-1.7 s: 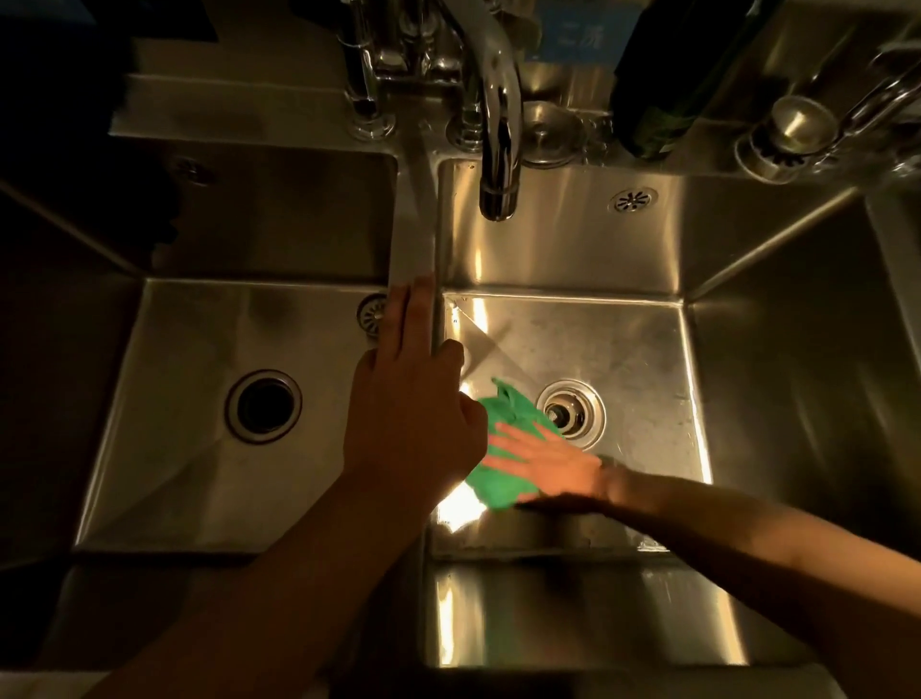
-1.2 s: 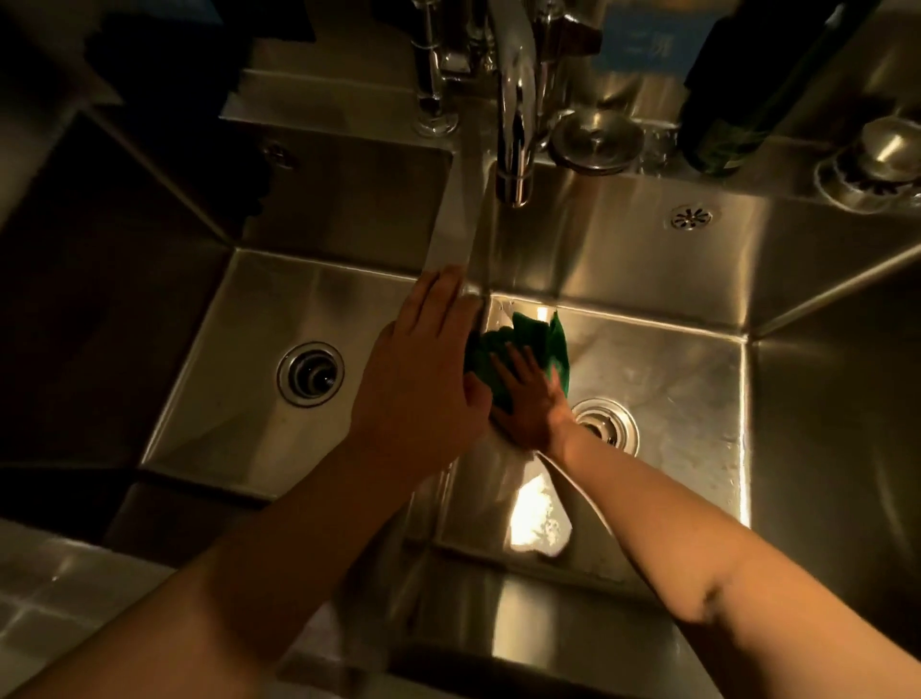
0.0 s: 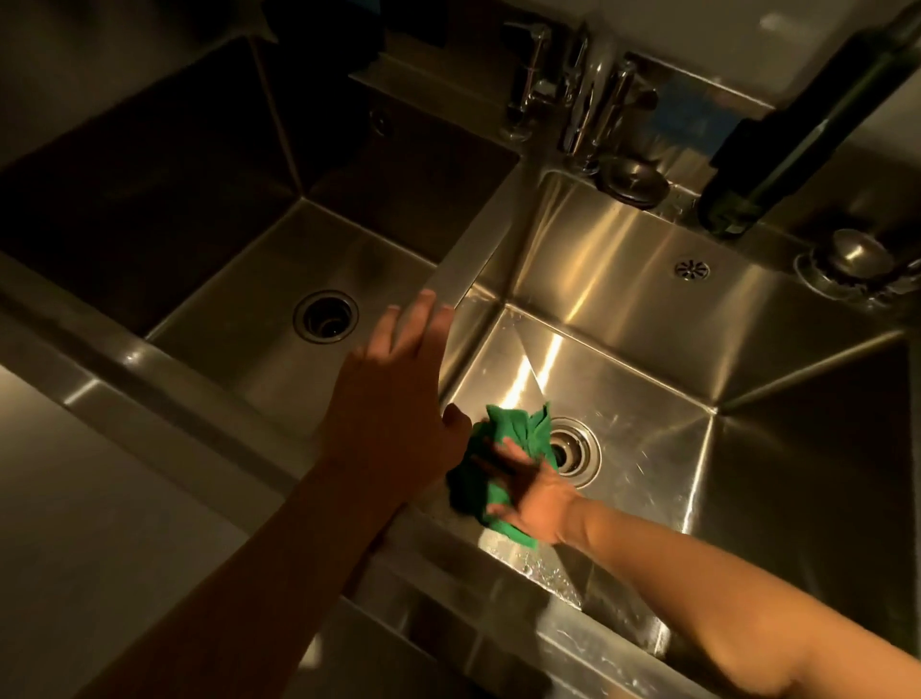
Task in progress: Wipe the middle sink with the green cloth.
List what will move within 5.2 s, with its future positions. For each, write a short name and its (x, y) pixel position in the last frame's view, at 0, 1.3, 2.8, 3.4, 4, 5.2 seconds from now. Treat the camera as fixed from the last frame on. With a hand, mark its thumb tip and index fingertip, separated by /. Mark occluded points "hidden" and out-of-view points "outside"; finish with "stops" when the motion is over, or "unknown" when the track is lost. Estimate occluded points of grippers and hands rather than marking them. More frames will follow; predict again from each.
green cloth: (502, 466) (492, 409) (581, 390) (636, 480) (520, 470) (674, 409)
left hand: (457, 414)/(446, 306) (467, 416)/(460, 320) (467, 419)/(454, 322) (515, 384)/(510, 312) (514, 386)/(521, 306) (506, 396)/(512, 316)
right hand: (489, 500)/(483, 448) (472, 449)/(452, 417) (559, 417)/(565, 379) (601, 498)/(616, 448) (474, 518)/(457, 482) (622, 422)/(664, 387)

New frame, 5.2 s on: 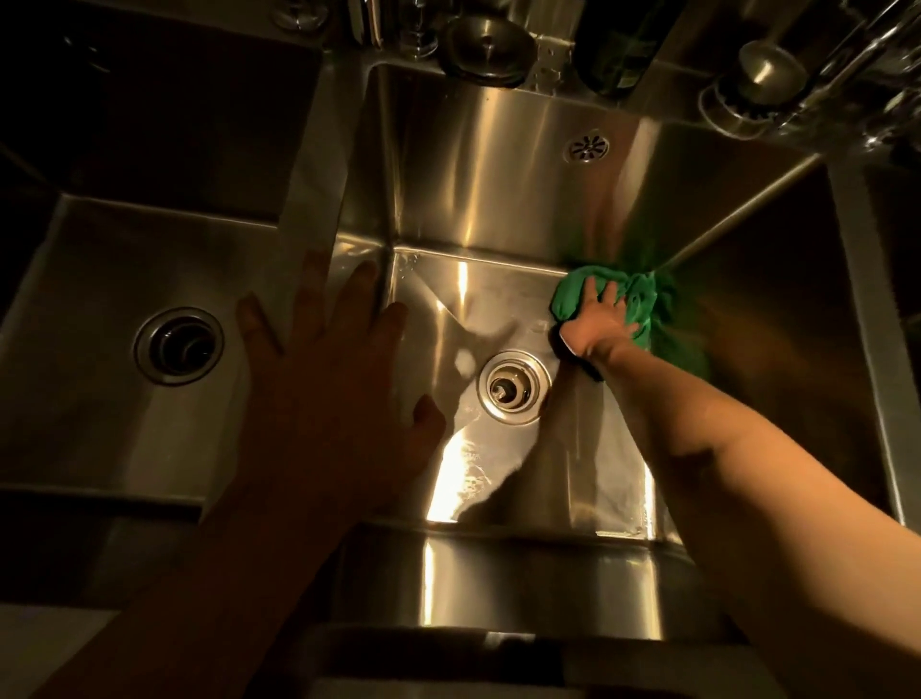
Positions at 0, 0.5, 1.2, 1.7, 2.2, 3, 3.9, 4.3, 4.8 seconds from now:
green cloth: (606, 306) (443, 337) (595, 426) (525, 309) (463, 413) (583, 323) (582, 452) (593, 330) (556, 396)
left hand: (428, 407)/(398, 298) (422, 413)/(395, 321) (427, 401)/(393, 303) (429, 413)/(398, 307) (422, 405)/(394, 312) (427, 401)/(395, 295) (408, 420)/(387, 304) stops
right hand: (560, 338)/(590, 284) (387, 388)/(381, 340) (627, 457)/(568, 412) (472, 340)/(483, 287) (463, 484)/(421, 456) (538, 339)/(556, 298) (582, 497)/(561, 454) (563, 347)/(572, 304) unknown

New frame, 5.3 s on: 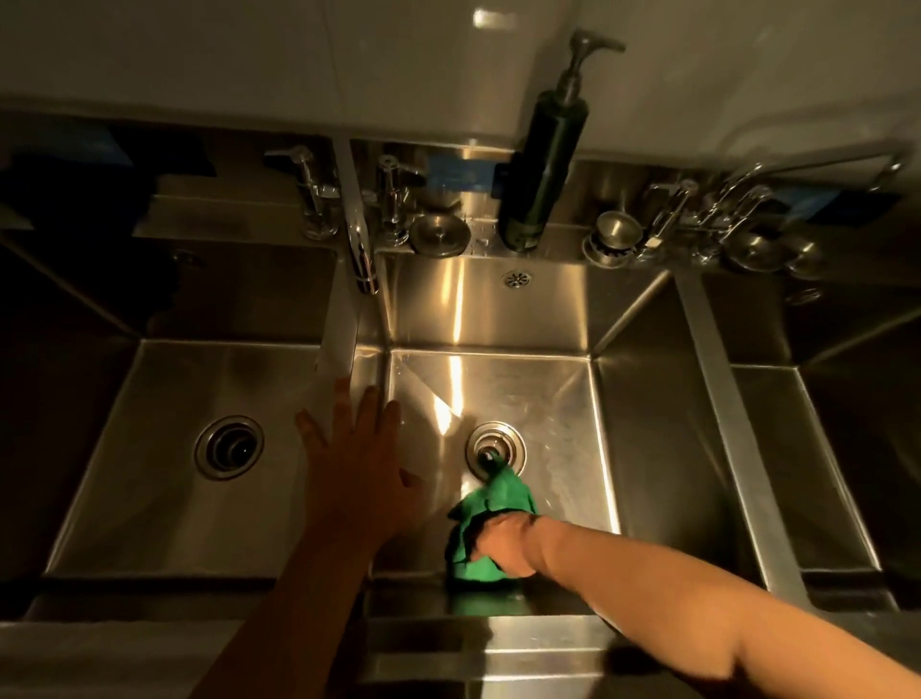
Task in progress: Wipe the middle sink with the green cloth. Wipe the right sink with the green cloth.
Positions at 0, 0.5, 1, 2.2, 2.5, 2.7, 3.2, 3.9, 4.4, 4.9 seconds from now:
green cloth: (491, 523) (562, 523) (625, 668) (781, 650) (795, 639) (797, 637) (810, 640) (842, 629) outside outside
left hand: (407, 480)/(390, 412) (405, 490)/(378, 409) outside/(426, 607) (675, 698)/(621, 609) (731, 685)/(664, 604) (737, 687)/(664, 601) (726, 688)/(657, 601) outside/(728, 619) outside/(898, 630) outside
right hand: (500, 558)/(477, 545) (586, 550)/(563, 483) outside/(580, 627) outside/(714, 633) outside/(742, 644) outside/(743, 643) outside/(757, 659) outside/(801, 649) outside outside

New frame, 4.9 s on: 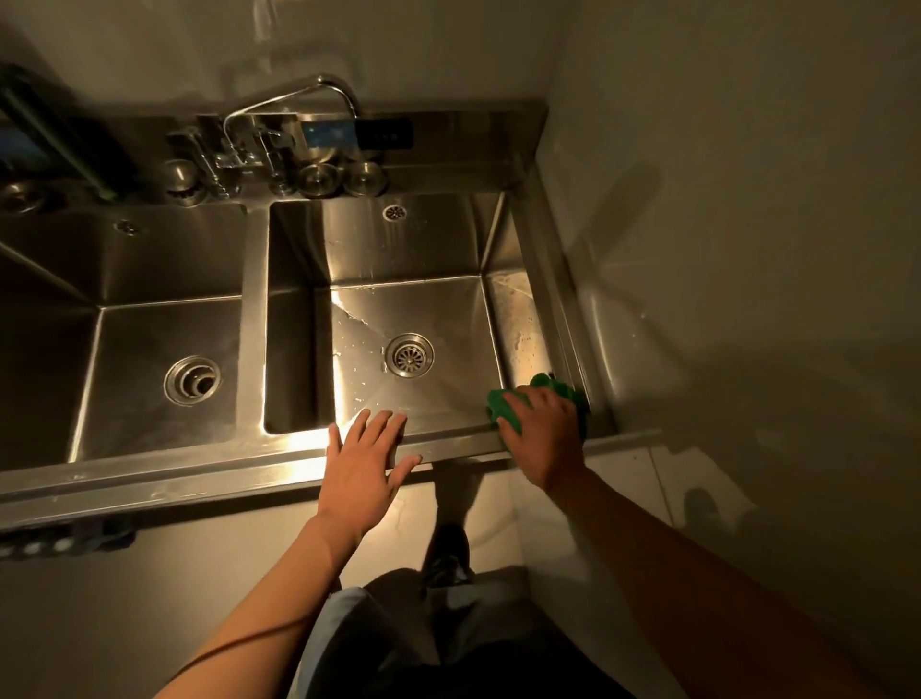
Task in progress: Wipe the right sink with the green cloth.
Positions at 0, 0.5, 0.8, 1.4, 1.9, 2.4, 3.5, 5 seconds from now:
green cloth: (538, 406) (455, 423) (521, 410) (558, 305) (541, 308) (526, 247) (523, 236) (354, 333)
left hand: (416, 452)/(403, 415) (415, 451)/(401, 422) (416, 452)/(398, 418) (483, 403)/(464, 354) (516, 389)/(501, 343) (547, 396)/(555, 356) (552, 382)/(555, 349) (255, 324)/(233, 297)
right hand: (502, 416)/(506, 392) (418, 443)/(416, 413) (495, 432)/(487, 399) (539, 330)/(546, 288) (520, 347)/(532, 303) (514, 275)/(515, 243) (512, 261)/(512, 232) (356, 337)/(355, 314)

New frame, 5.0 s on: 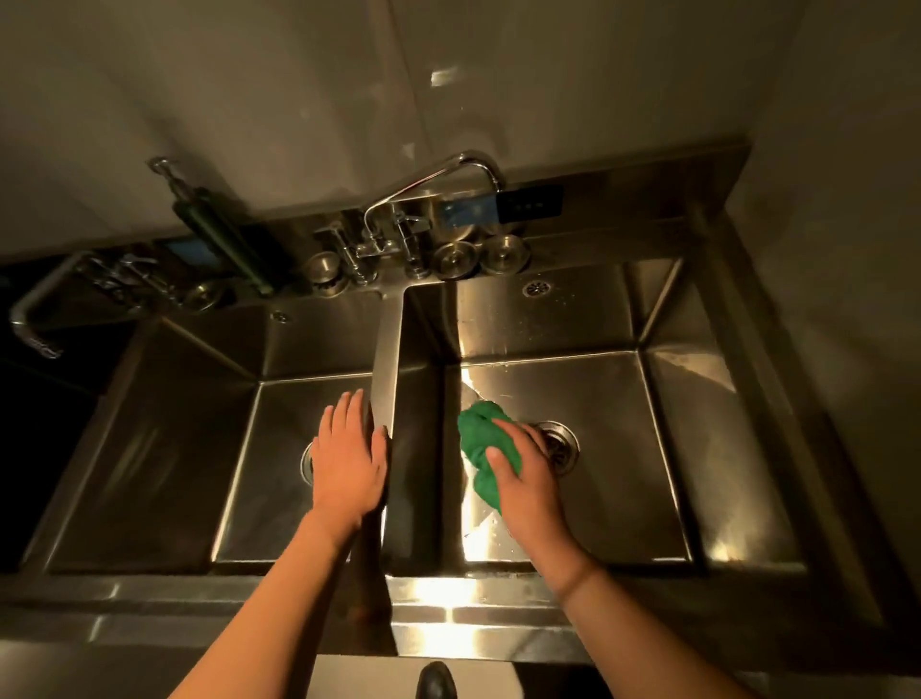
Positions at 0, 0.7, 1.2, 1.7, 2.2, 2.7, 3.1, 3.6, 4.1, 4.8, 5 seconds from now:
green cloth: (488, 447) (418, 377) (424, 463) (413, 470) (422, 377) (403, 431) (407, 360) (423, 418) (436, 422) (482, 311) (482, 327)
left hand: (379, 427)/(360, 395) (383, 422)/(387, 384) (380, 423)/(385, 384) (380, 421)/(383, 384) (382, 424)/(384, 387) (383, 420)/(382, 388) (383, 421)/(382, 387) (383, 422)/(383, 388) (382, 421)/(383, 386) (424, 364)/(402, 317) (422, 365)/(404, 319)
right hand: (490, 452)/(489, 422) (423, 355)/(430, 357) (429, 445)/(432, 449) (411, 445)/(413, 433) (418, 382)/(429, 371) (402, 436)/(420, 417) (404, 370)/(411, 353) (423, 404)/(436, 401) (439, 398)/(448, 401) (488, 299)/(524, 306) (483, 318)/(517, 324)

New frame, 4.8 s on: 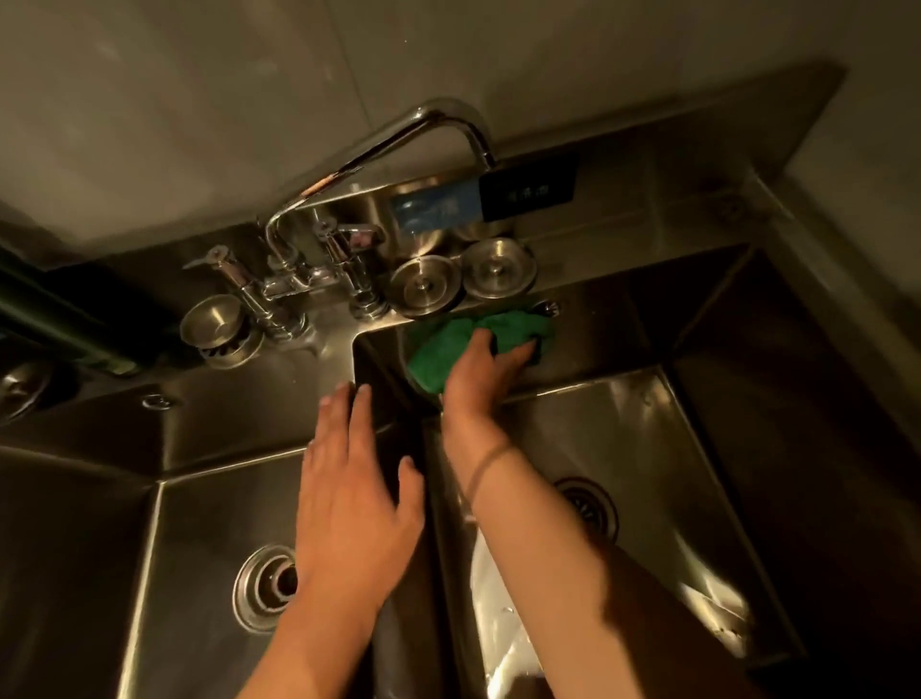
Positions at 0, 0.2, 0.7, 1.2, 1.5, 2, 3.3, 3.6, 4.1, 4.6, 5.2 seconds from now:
green cloth: (472, 349) (473, 369) (454, 388) (554, 355) (632, 319) (511, 350) (473, 380) (525, 386) (688, 354) (737, 408) (761, 476)
left hand: (406, 459)/(358, 387) (404, 464)/(361, 390) (406, 458)/(359, 383) (397, 456)/(335, 392) (420, 475)/(325, 411) (431, 474)/(340, 407) (434, 477)/(339, 403) (428, 484)/(340, 413) (430, 479)/(342, 407) (448, 503)/(387, 428) (461, 521)/(398, 456)
right hand: (480, 332)/(529, 333) (473, 358)/(519, 357) (477, 438)/(433, 418) (559, 391)/(536, 385) (646, 351)/(609, 350) (517, 394)/(490, 382) (469, 415)/(436, 401) (527, 415)/(503, 403) (668, 387)/(655, 364) (708, 452)/(682, 412) (738, 513)/(708, 472)

